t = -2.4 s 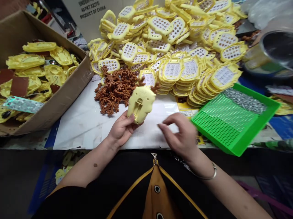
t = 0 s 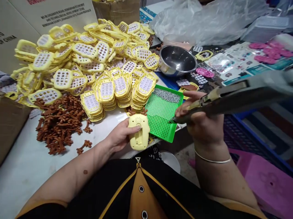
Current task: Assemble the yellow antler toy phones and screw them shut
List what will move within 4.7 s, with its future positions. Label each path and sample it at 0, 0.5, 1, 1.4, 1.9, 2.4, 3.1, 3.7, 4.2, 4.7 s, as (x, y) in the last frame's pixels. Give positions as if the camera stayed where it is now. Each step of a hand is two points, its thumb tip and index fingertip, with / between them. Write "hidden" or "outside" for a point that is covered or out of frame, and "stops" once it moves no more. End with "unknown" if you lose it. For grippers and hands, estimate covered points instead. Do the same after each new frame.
grey electric screwdriver: (236, 99) (221, 109) (214, 103) (217, 107) (221, 124) (221, 130) (216, 102) (206, 101) (219, 123) (212, 112)
right hand: (195, 113)/(185, 93) (170, 106)/(168, 99) (165, 107)/(164, 99) (171, 107)/(169, 98) (195, 119)/(182, 106) (171, 130)/(165, 118) (169, 107)/(166, 99) (162, 108)/(160, 101) (191, 121)/(179, 107) (179, 115)/(170, 104)

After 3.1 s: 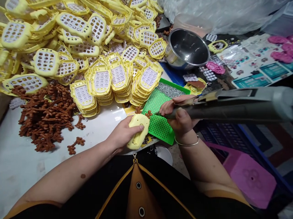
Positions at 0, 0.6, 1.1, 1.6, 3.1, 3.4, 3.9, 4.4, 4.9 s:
yellow toy phone with brown antlers: (138, 131) (138, 131) (138, 132) (137, 132) (132, 125) (132, 125) (129, 122) (129, 126) (131, 126)
grey electric screwdriver: (227, 105) (214, 102) hidden (222, 125) (222, 102) (209, 99) hidden (240, 190) (233, 207)
left hand: (148, 126)/(144, 119) (148, 126)/(144, 119) (148, 127)/(146, 121) (147, 128)/(145, 122) (135, 117)/(133, 111) (135, 117)/(133, 111) (132, 115)/(128, 111) (133, 117)/(128, 112) (135, 119)/(131, 113)
right hand: (177, 111)/(175, 101) (167, 111)/(166, 101) (229, 153)/(210, 128) (206, 138)/(193, 118) (173, 108)/(170, 100) (166, 106)/(165, 99) (216, 172)/(198, 146) (202, 194)/(180, 163) (172, 203)/(165, 178)

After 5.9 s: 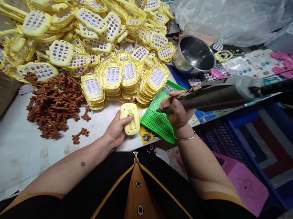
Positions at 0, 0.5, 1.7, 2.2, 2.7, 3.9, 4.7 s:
yellow toy phone with brown antlers: (130, 119) (129, 119) (128, 122) (117, 127) (101, 144) (107, 155) hidden
grey electric screwdriver: (211, 96) (221, 133) (196, 151) hidden hidden hidden hidden
left hand: (135, 116)/(129, 108) (133, 117)/(129, 112) (131, 119)/(128, 115) (111, 114)/(119, 120) (82, 131)/(103, 132) (106, 162)/(107, 155) outside
right hand: (173, 101)/(170, 95) (189, 146)/(176, 130) (136, 158)/(136, 148) unknown

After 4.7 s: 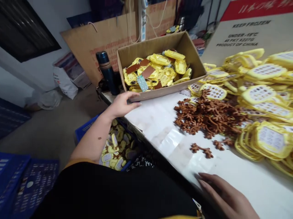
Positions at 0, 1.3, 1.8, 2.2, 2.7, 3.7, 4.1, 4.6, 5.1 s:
yellow phone back shell: hidden (190, 75) (187, 124) (209, 133) (238, 157) (248, 155) (252, 155) (265, 163) (262, 163)
brown and teal circuit board: (142, 83) hidden (187, 146) (219, 158) (262, 169) (260, 183) (197, 172) (202, 174) (203, 175)
small round black speaker: hidden hidden hidden hidden hidden hidden (265, 161) (277, 171) (277, 174)
left hand: (138, 102)/(138, 94) (170, 78)/(177, 82) (190, 110)/(193, 121) (203, 138)/(211, 140) (259, 168)/(264, 170) unknown
right hand: (201, 183)/(197, 178) (191, 148)/(194, 139) (209, 143)/(205, 137) (291, 171)/(287, 167) outside outside outside (274, 182)/(269, 172) (279, 187)/(268, 175)

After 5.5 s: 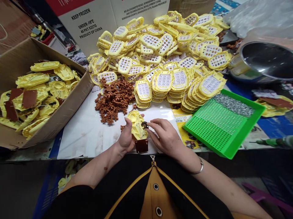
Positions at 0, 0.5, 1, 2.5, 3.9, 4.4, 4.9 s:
yellow phone back shell: (137, 125) (138, 127) (135, 122) (144, 135) (141, 133) (134, 132) (137, 140)
brown and teal circuit board: (142, 145) (143, 146) hidden (149, 152) (148, 152) (151, 137) (152, 126)
small round black speaker: (144, 125) (148, 124) (150, 127) (146, 125) (141, 125) (132, 120) (138, 129)
left hand: (126, 116)/(143, 115) (129, 118)/(145, 117) (122, 115)/(139, 110) (133, 120)/(155, 128) (146, 125)/(143, 124) (133, 117)/(136, 117) (137, 120)/(142, 127)
right hand: (150, 130)/(146, 125) (152, 130)/(148, 126) (154, 131)/(151, 129) (155, 130)/(149, 128) (147, 135)/(146, 117) (152, 140)/(147, 127) (153, 132)/(148, 129)

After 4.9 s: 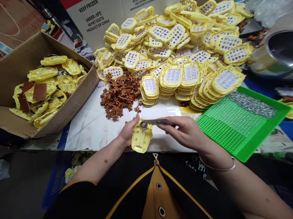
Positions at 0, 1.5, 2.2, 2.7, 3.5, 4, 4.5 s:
brown and teal circuit board: (158, 122) (157, 116) (151, 127) (146, 133) stops
left hand: (142, 116)/(147, 123) (149, 127)/(150, 125) (149, 129)/(151, 125) (146, 126)/(147, 121) (141, 129)/(145, 123) (146, 129)/(147, 124) (148, 130)/(148, 121)
right hand: (160, 128)/(154, 125) (154, 116)/(159, 116) (157, 130)/(153, 127) (151, 138)/(148, 138) (150, 138)/(147, 138) (145, 148)/(145, 137) (142, 144)/(143, 123)

